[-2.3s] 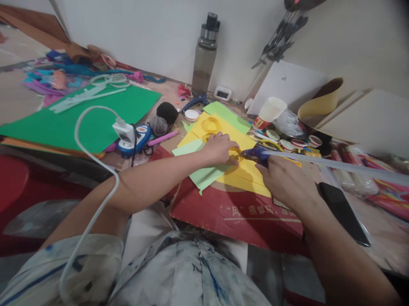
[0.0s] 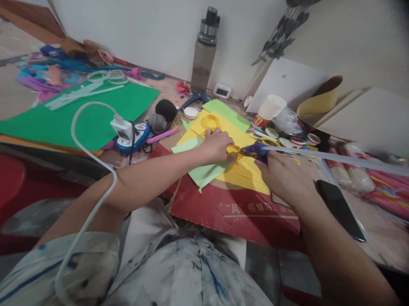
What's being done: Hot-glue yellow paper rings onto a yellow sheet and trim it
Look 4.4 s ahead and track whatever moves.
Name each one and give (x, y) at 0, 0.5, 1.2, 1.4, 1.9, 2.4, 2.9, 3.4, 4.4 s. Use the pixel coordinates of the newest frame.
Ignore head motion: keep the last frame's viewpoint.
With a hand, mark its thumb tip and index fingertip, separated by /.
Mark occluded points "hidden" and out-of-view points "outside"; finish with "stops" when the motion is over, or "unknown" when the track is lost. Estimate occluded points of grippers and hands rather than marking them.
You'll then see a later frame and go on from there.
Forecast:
blue hot glue gun: (256, 151) (251, 149) (247, 149) (250, 150) (248, 150) (254, 152) (253, 149) (245, 147) (248, 145)
left hand: (237, 160)/(232, 149) (237, 161)/(231, 149) (236, 161)/(230, 150) (236, 161)/(231, 149) (236, 162)/(230, 148) (236, 161)/(231, 148) (227, 157)/(226, 144) (224, 154)/(225, 145) (222, 154)/(224, 144)
right hand: (257, 160)/(264, 160) (252, 156)/(253, 156) (247, 157)/(250, 156) (250, 157)/(252, 154) (248, 157)/(250, 155) (255, 159)/(258, 161) (255, 158)/(256, 158) (245, 155)/(243, 154) (249, 152)/(247, 151)

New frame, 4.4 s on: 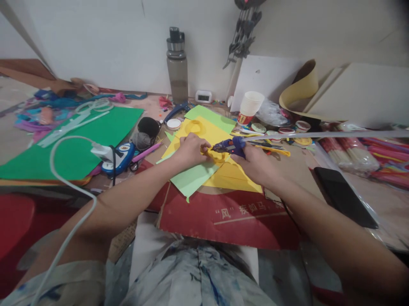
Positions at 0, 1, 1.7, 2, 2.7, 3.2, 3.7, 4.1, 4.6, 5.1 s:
left hand: (209, 159)/(210, 149) (211, 161)/(208, 150) (211, 161)/(209, 150) (212, 161)/(208, 151) (210, 159)/(210, 150) (210, 160)/(210, 150) (209, 160)/(209, 151) (208, 158)/(210, 151) (218, 163)/(213, 149) (221, 162)/(213, 155)
right hand: (232, 154)/(232, 153) (230, 156)/(229, 152) (229, 155)/(226, 148) (230, 157)/(228, 153) (235, 155)/(238, 159) (240, 152)/(242, 155) (231, 154)/(227, 149) (235, 157)/(233, 157) (235, 156)/(238, 156) (242, 158)/(244, 159)

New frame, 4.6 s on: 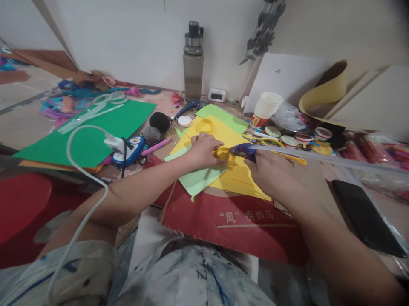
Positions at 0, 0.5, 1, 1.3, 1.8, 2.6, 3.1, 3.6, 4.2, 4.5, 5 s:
blue hot glue gun: (245, 151) (249, 153) (275, 138) (276, 137) (279, 135) (276, 135) (276, 135) (274, 135) (262, 143) stops
left hand: (226, 165)/(223, 149) (229, 164)/(222, 155) (235, 161)/(231, 145) (235, 162)/(233, 153) (236, 162)/(237, 158) (233, 165)/(239, 150) (232, 166)/(240, 149) (233, 168)/(239, 148) (228, 161)/(235, 137) (227, 160)/(236, 141) (230, 160)/(235, 141)
right hand: (246, 159)/(248, 159) (253, 162)/(255, 163) (266, 147)/(266, 141) (267, 145)/(267, 141) (270, 144)/(269, 140) (269, 143)/(267, 139) (269, 143)/(267, 137) (267, 143)/(266, 138) (260, 153)/(261, 153) stops

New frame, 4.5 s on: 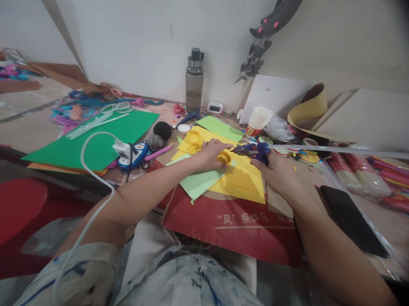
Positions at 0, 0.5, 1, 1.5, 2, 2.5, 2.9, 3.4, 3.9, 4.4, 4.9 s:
blue hot glue gun: (255, 151) (255, 152) (260, 151) (261, 151) (246, 156) (243, 159) (238, 159) (247, 156) (251, 153) (247, 157) (236, 163)
left hand: (225, 166)/(233, 148) (227, 166)/(232, 149) (223, 167)/(230, 158) (225, 168)/(232, 158) (223, 166)/(231, 152) (226, 165)/(229, 150) (226, 166)/(229, 150) (218, 160)/(232, 149) (221, 165)/(225, 154) (223, 168)/(225, 153) (224, 171)/(225, 154)
right hand: (254, 160)/(254, 158) (255, 161)/(256, 159) (258, 160)/(260, 159) (258, 160)/(259, 161) (247, 164)/(249, 164) (243, 165)/(247, 163) (239, 165)/(240, 163) (249, 164)/(252, 166) (250, 161)/(251, 161) (247, 164)/(248, 164) (236, 169)/(237, 167)

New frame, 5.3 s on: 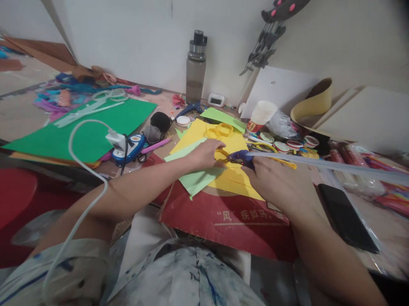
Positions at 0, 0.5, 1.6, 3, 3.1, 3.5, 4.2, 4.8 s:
blue hot glue gun: (243, 158) (234, 157) (237, 155) (244, 142) (247, 143) (241, 149) (236, 151) (240, 150)
left hand: (225, 167)/(225, 149) (225, 167)/(225, 149) (223, 167)/(225, 149) (220, 168)/(221, 150) (219, 166)/(219, 151) (219, 167)/(218, 153) stops
right hand: (244, 166)/(245, 169) (235, 164)/(236, 161) (236, 162)/(236, 161) (246, 151)/(249, 155) (249, 151)/(252, 156) (243, 156)/(247, 159) (238, 157)/(238, 158) (242, 158)/(243, 157)

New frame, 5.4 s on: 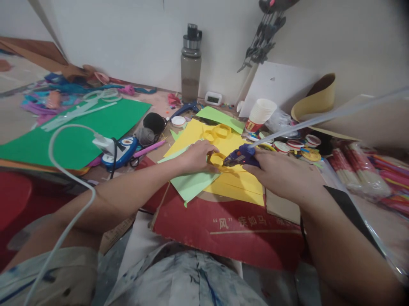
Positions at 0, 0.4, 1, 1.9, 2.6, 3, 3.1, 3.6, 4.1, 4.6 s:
blue hot glue gun: (242, 156) (238, 152) (233, 151) (236, 154) stops
right hand: (244, 164)/(249, 166) (241, 161)/(244, 166) (234, 158)/(235, 159) (239, 162)/(241, 165) (237, 160)/(240, 161) (235, 160)/(236, 162) (236, 160)/(238, 162) (234, 160)/(236, 161) (236, 160)/(236, 161) (238, 160)/(240, 162)

